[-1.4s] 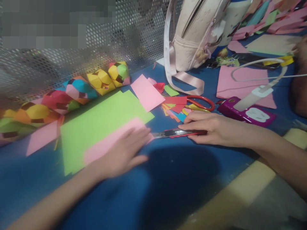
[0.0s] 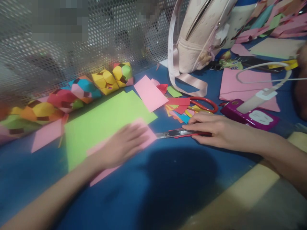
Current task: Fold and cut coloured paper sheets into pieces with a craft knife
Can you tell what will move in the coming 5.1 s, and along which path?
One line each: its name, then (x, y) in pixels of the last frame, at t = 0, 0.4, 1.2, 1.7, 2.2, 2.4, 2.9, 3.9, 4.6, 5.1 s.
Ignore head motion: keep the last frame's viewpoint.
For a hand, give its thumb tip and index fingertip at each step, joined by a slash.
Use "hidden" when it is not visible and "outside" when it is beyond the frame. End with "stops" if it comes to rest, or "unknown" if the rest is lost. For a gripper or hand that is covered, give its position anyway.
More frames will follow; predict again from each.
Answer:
red and black craft knife: (183, 133) (185, 135) (183, 139) (183, 140) (182, 142) (181, 141) (178, 146) (172, 150) (167, 154) (166, 156)
right hand: (194, 135)/(181, 130) (194, 139)/(181, 133) (194, 144)/(180, 136) (193, 146)/(180, 138) (192, 148)/(179, 139) (192, 148)/(179, 140) (189, 151)/(176, 145) (182, 157)/(170, 152) (178, 160)/(166, 155) (177, 164)/(165, 159)

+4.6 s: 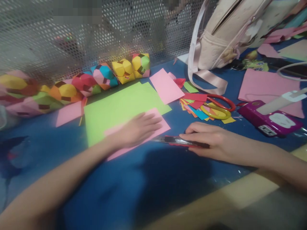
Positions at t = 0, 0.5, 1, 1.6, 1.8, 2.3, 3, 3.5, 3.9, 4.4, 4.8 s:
red and black craft knife: (180, 142) (179, 144) (177, 145) (175, 147) (173, 148) (171, 150) (169, 152) (166, 153) (162, 154) (158, 156) (158, 157)
right hand: (190, 147)/(178, 143) (189, 151)/(176, 146) (187, 152)/(176, 147) (185, 154)/(175, 151) (185, 156)/(174, 151) (183, 157)/(171, 151) (179, 158)/(168, 155) (176, 161)/(167, 158) (174, 162)/(164, 158) (170, 164)/(162, 161) (168, 165)/(159, 161)

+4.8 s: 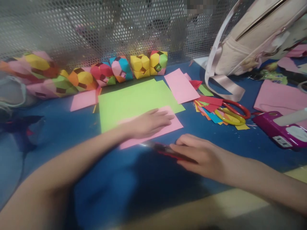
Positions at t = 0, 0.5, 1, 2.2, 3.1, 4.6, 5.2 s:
red and black craft knife: (168, 151) (163, 152) (160, 153) (149, 154) (145, 162) (218, 100) (218, 100)
left hand: (162, 127)/(172, 125) (163, 128)/(171, 125) (163, 129)/(171, 125) (163, 129)/(172, 126) (163, 128)/(171, 125) (167, 133)/(167, 116) (166, 132)/(170, 126)
right hand: (178, 159)/(169, 155) (173, 160)/(165, 155) (171, 159)/(162, 154) (162, 159)/(154, 158) (162, 165)/(152, 159) (183, 128)/(180, 127) (195, 124)/(181, 128)

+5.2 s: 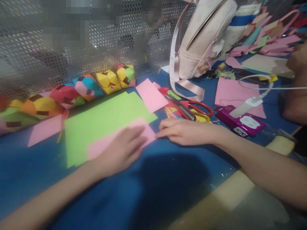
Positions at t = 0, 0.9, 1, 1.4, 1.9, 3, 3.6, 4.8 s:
folded pink paper sheet: (121, 144) (123, 143) (123, 142) (123, 143) (124, 145) (122, 142) (124, 143) (122, 159)
left hand: (141, 149)/(146, 141) (137, 141)/(142, 134) (137, 140)/(141, 131) (139, 143)/(136, 127) (138, 140)/(134, 125) (138, 138)/(132, 120) (132, 137)/(132, 123) (124, 141)/(135, 132)
right hand: (168, 135)/(157, 141) (153, 135)/(152, 135) (154, 133)/(151, 133) (160, 125)/(152, 128) (153, 121)/(151, 119) (145, 110)/(144, 110) (142, 126)/(144, 130) (155, 108)/(156, 112)

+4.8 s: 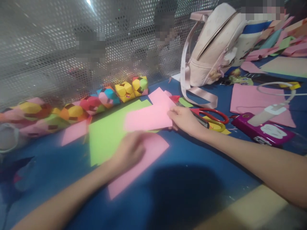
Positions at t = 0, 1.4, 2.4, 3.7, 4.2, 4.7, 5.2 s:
folded pink paper sheet: (137, 161) (155, 140) (156, 154) stops
left hand: (139, 145)/(149, 137) (143, 135)/(139, 133) (141, 140)/(143, 141) (142, 143)/(145, 147) (142, 143)/(146, 147) (134, 160)/(141, 157) (147, 174)/(151, 172)
right hand: (167, 114)/(169, 118) (162, 125)/(167, 127) (161, 157)/(168, 161) (158, 170)/(164, 175) (159, 169)/(164, 176) (168, 170)/(165, 181) (172, 165)/(178, 174)

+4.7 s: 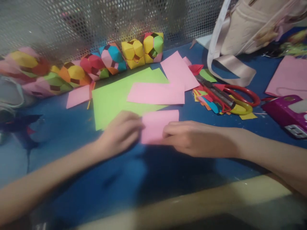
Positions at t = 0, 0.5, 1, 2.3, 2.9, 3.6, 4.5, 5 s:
left hand: (138, 129)/(146, 127) (149, 144)/(154, 143) (150, 143)/(154, 142) (151, 179)/(166, 176) (167, 164)/(163, 150) (183, 173)/(170, 146) (181, 170)/(166, 146) (182, 174)/(172, 146)
right hand: (172, 143)/(166, 152) (177, 139)/(182, 148) (179, 140)/(183, 148) (192, 138)/(191, 152) (185, 140)/(187, 152) (163, 133)/(154, 139) (165, 121)/(161, 127) (149, 144)/(138, 129)

